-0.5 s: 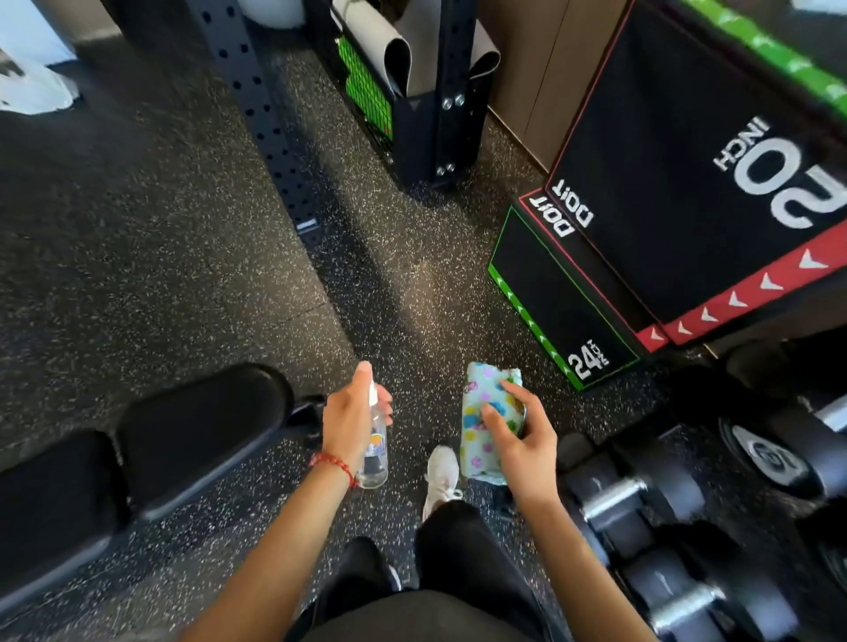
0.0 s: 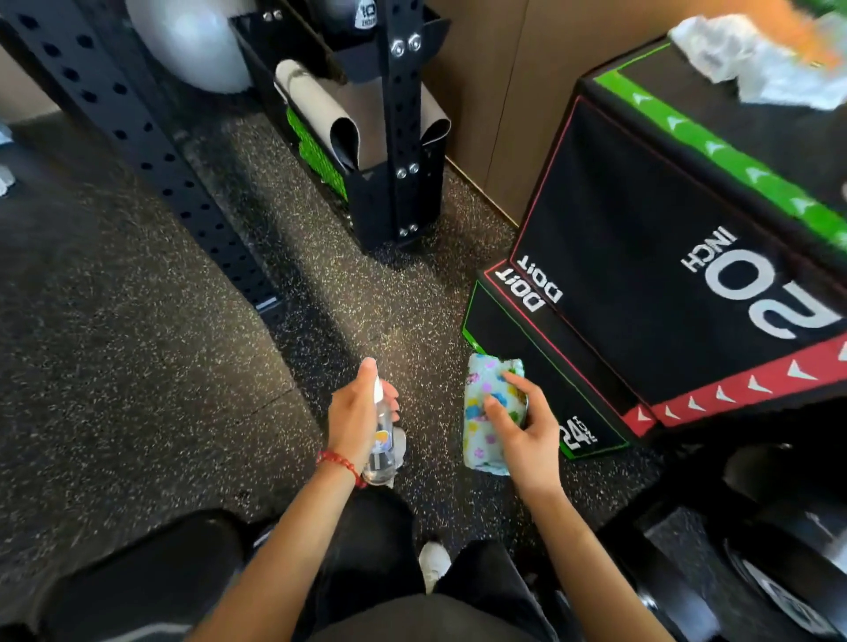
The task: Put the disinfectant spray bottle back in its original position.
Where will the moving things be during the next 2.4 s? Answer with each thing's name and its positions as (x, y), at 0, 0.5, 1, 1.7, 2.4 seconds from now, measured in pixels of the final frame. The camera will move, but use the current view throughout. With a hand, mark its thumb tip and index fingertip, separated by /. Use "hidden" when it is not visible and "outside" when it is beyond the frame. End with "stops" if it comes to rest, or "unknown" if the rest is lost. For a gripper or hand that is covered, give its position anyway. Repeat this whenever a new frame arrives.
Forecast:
small clear spray bottle: (381, 437) (415, 251) (539, 180) (716, 46) (719, 51)
folded colorful patterned cloth: (491, 412) (501, 264) (620, 214) (767, 112) (741, 138)
left hand: (368, 360)/(394, 399) (429, 189)/(436, 235) (564, 124)/(564, 166) outside/(747, 28) outside/(742, 45)
right hand: (485, 398)/(498, 378) (501, 254)/(518, 239) (624, 204)/(645, 191) (775, 100)/(803, 83) (754, 116)/(775, 116)

